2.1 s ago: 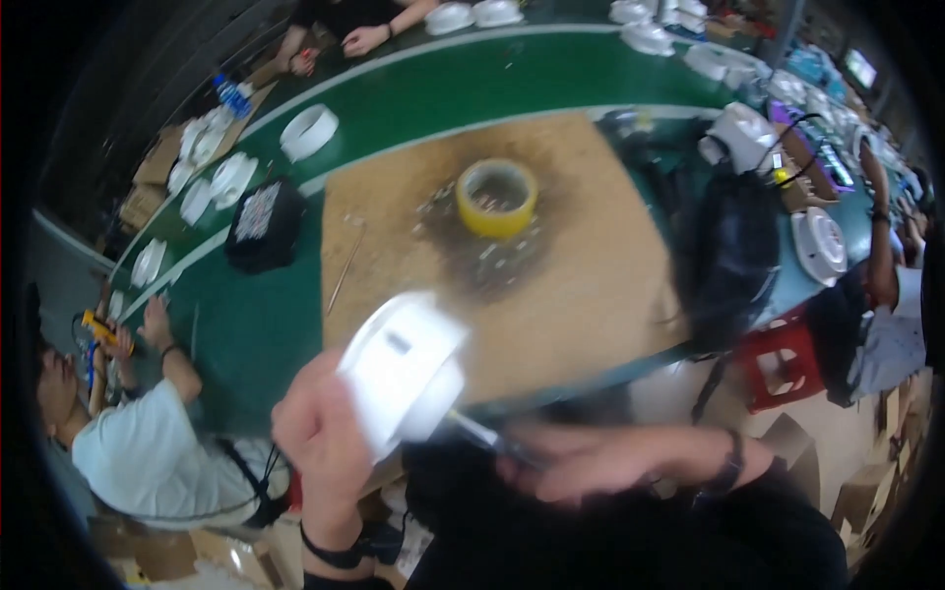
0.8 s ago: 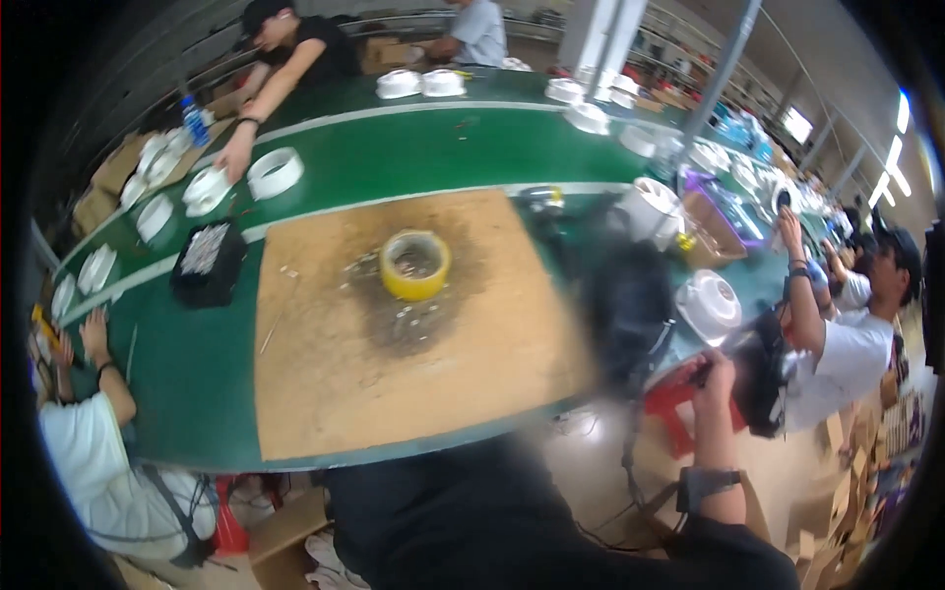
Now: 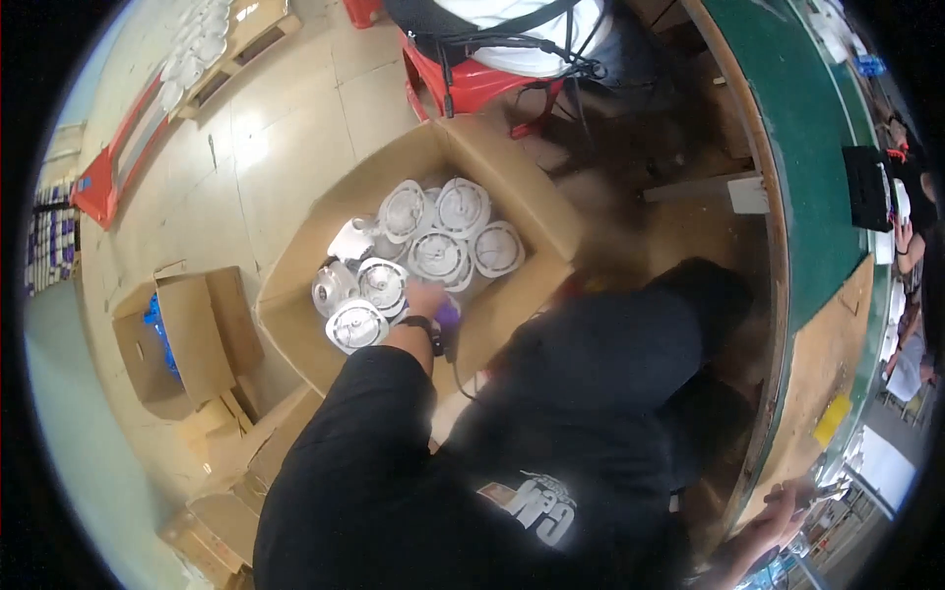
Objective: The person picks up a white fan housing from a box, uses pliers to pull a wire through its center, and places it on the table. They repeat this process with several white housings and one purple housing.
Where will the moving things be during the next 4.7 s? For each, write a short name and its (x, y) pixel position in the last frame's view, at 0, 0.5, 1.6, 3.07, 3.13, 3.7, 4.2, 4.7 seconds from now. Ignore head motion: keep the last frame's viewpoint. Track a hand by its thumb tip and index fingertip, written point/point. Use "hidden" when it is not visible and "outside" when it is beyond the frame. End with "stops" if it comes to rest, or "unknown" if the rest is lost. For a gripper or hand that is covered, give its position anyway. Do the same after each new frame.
black-handled pliers with yellow-taped tips: (805, 497) (783, 501) (761, 498) (783, 509) (782, 508) (741, 477) (758, 497) (757, 537)
white fan housing: hidden hidden (817, 356) (815, 406) (815, 407) (818, 432) (827, 423) (820, 440)
left hand: (439, 279)/(411, 276) (411, 239)/(409, 230) (874, 331)/(864, 319) (865, 406)/(852, 389) (865, 408)/(852, 388) (858, 438)/(839, 426) (866, 446)/(852, 418) (867, 462)/(856, 436)
right hand: (793, 494)/(795, 481) (771, 490)/(786, 477) (755, 522)/(750, 474) (771, 516)/(787, 513) (771, 517)/(776, 525) (728, 501)/(725, 488) (742, 532)/(733, 513) (750, 551)/(741, 550)

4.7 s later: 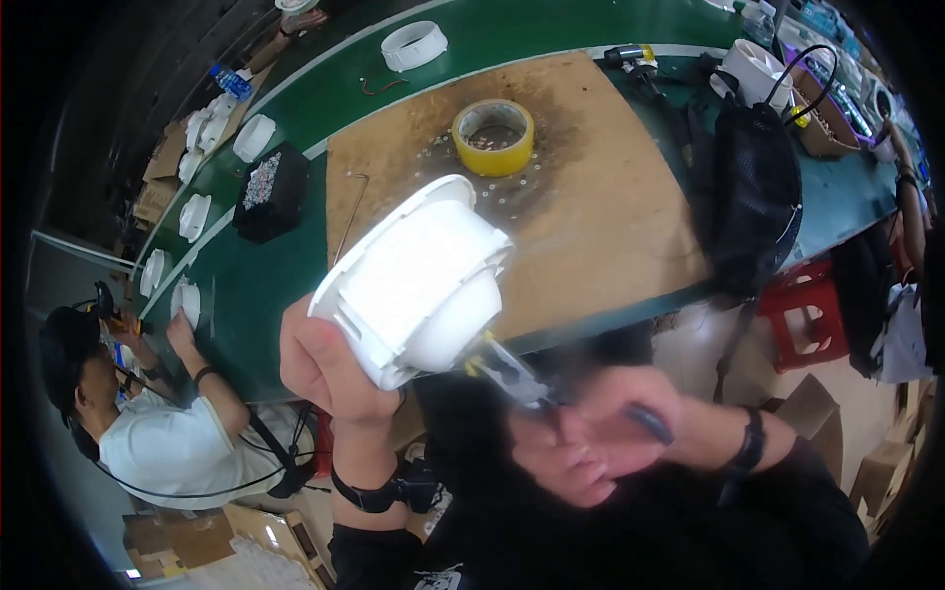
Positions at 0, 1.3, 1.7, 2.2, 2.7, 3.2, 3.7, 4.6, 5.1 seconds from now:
black-handled pliers with yellow-taped tips: (540, 401) (841, 297) (786, 290) (621, 274) (564, 312) (513, 343) (529, 325) (525, 355) (523, 375)
white fan housing: (418, 283) (828, 224) (813, 185) stops
white fan housing: hidden hidden hidden hidden hidden hidden (521, 527) (490, 484) (331, 472)
left hand: (299, 329)/(340, 288) (473, 406)/(499, 398) (409, 447)/(417, 452) (494, 408)/(492, 395) (516, 469)/(507, 466) (484, 514)/(484, 519) (507, 535)/(505, 550) (488, 504)/(487, 510) (316, 503)/(301, 471)
right hand: (585, 396)/(552, 434) (833, 280)/(822, 275) (816, 239)/(812, 246) (608, 313)/(593, 287) (537, 368)/(528, 330) (504, 356)/(512, 323) (518, 338)/(526, 304) (534, 399)/(527, 341) (544, 389)/(498, 380)

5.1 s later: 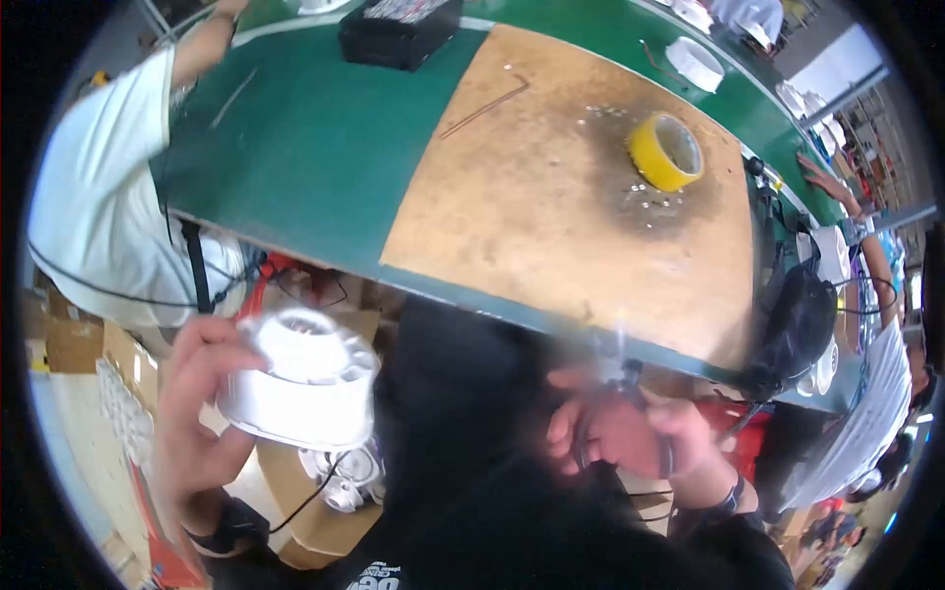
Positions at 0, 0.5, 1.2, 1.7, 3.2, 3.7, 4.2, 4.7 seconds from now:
black-handled pliers with yellow-taped tips: (617, 383) (638, 328) (615, 339) (608, 344) (590, 360) (587, 353) (638, 378) (600, 343)
white fan housing: (300, 379) (595, 189) (583, 177) (597, 185) (610, 217) (608, 215) (587, 212) (570, 200)
small copper-wound motor stator: hidden (637, 213) (592, 225) (604, 238) hidden (613, 281) (586, 266) (578, 260)
left hand: (255, 411)/(260, 360) (533, 187)/(610, 184) (593, 160)/(601, 123) (601, 178)/(619, 138) (620, 234)/(637, 191) (630, 230)/(638, 178) (617, 202)/(619, 165) (610, 186)/(608, 150)
right hand: (653, 410)/(565, 371) (686, 358)/(588, 316) (672, 343)/(574, 363) (673, 363)/(565, 370) (592, 410)/(609, 380) (593, 417)/(596, 386) (669, 437)/(576, 402) (687, 384)/(514, 388)

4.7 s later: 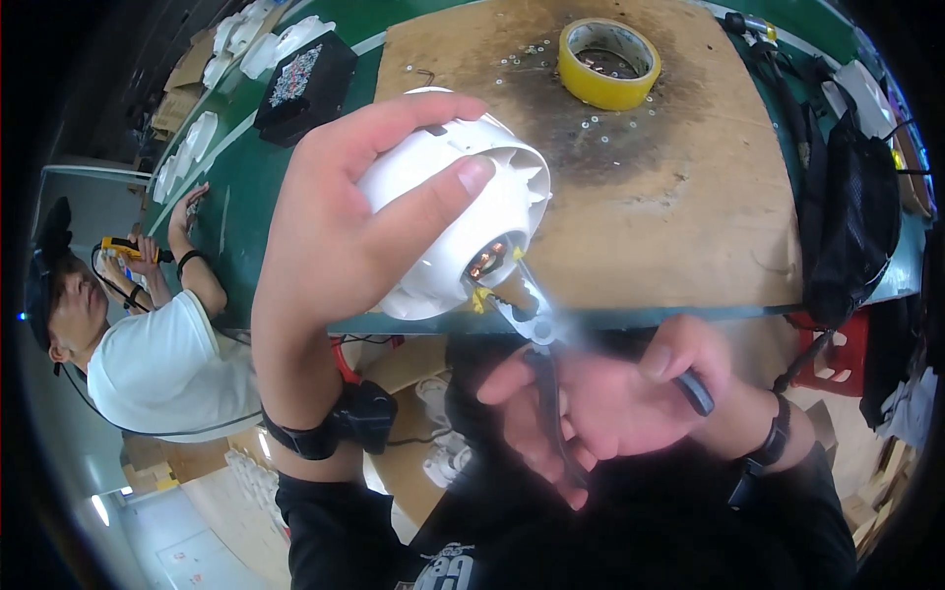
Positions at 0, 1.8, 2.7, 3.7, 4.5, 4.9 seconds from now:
black-handled pliers with yellow-taped tips: (546, 339) (523, 336) (526, 342) (531, 343) (571, 357) (562, 330)
white fan housing: (450, 206) (423, 214) (434, 212) (437, 212) (424, 209) (422, 215)
small copper-wound motor stator: (489, 261) (463, 265) (473, 266) (476, 268) (450, 239) (449, 241)
left hand: (472, 173)/(478, 121) (428, 178)/(438, 115) (440, 185)/(447, 119) (441, 189)/(447, 117) (414, 134)/(428, 108) (410, 132)/(432, 101)
right hand: (663, 365)/(484, 400) (654, 323)/(477, 392) (660, 340)/(477, 410) (651, 352)/(532, 406) (661, 489)/(532, 388) (653, 505)/(531, 348)

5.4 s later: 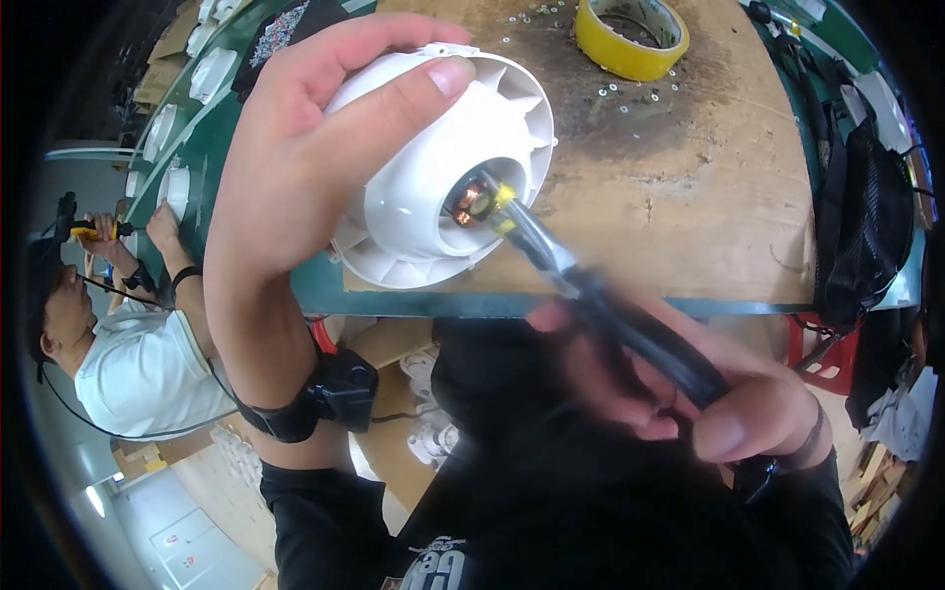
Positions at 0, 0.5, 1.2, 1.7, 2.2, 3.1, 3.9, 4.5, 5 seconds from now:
black-handled pliers with yellow-taped tips: (579, 286) (601, 314) (635, 316) (640, 286) (643, 282) (639, 262) (628, 288) (658, 326) (656, 307)
white fan housing: (440, 168) (442, 174) (446, 182) (469, 178) (467, 192) hidden (490, 185) (517, 195) (520, 169)
small copper-wound motor stator: (474, 202) (480, 214) (488, 233) (515, 220) (515, 220) hidden (536, 224) (568, 249) (566, 217)
right hand: (695, 458)/(551, 315) (705, 495)/(584, 353) (719, 455)/(615, 350) (699, 409)/(608, 324) (674, 312)/(624, 322) (628, 314)/(671, 324) (644, 329)/(658, 328) (647, 373)/(666, 395) (647, 361)/(664, 384)

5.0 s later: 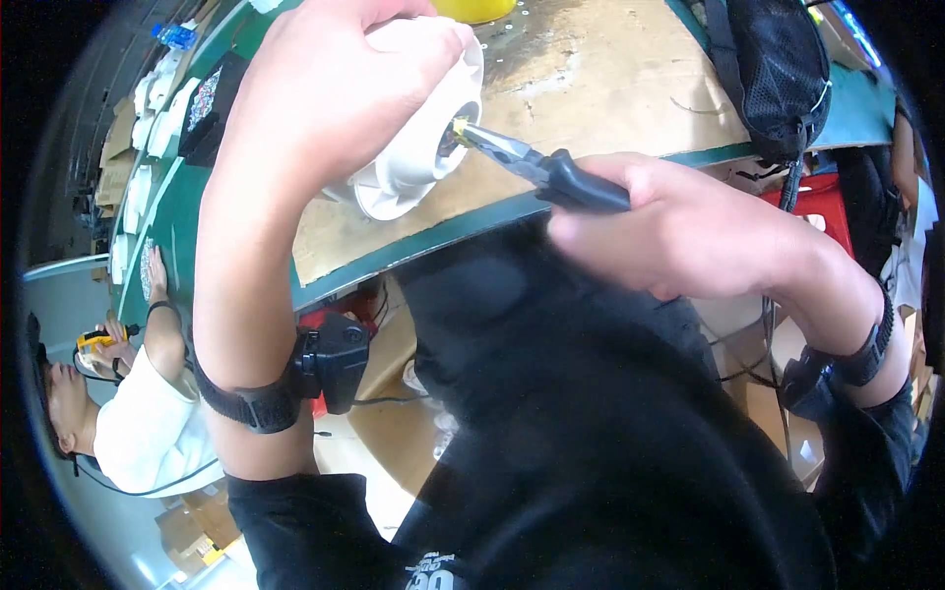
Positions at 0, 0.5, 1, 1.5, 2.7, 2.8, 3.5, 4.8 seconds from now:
black-handled pliers with yellow-taped tips: (552, 176) (551, 166) (558, 162) (583, 224) outside outside outside (636, 80)
white fan housing: (411, 121) (412, 126) (408, 121) (399, 115) (316, 37) (340, 3) outside hidden
small copper-wound motor stator: (450, 137) (458, 135) (465, 128) (476, 191) outside outside hidden hidden
left hand: (466, 36)/(426, 22) (458, 40)/(418, 35) (462, 30)/(421, 19) (442, 30)/(412, 18) (250, 54)/(283, 37) (279, 13)/(313, 1) (223, 120)/(259, 114) (536, 425)/(536, 418)
right hand: (563, 225)/(602, 253) (584, 205)/(592, 196) (588, 224)/(607, 222) (656, 274)/(649, 275) outside outside outside (632, 59)/(585, 45)

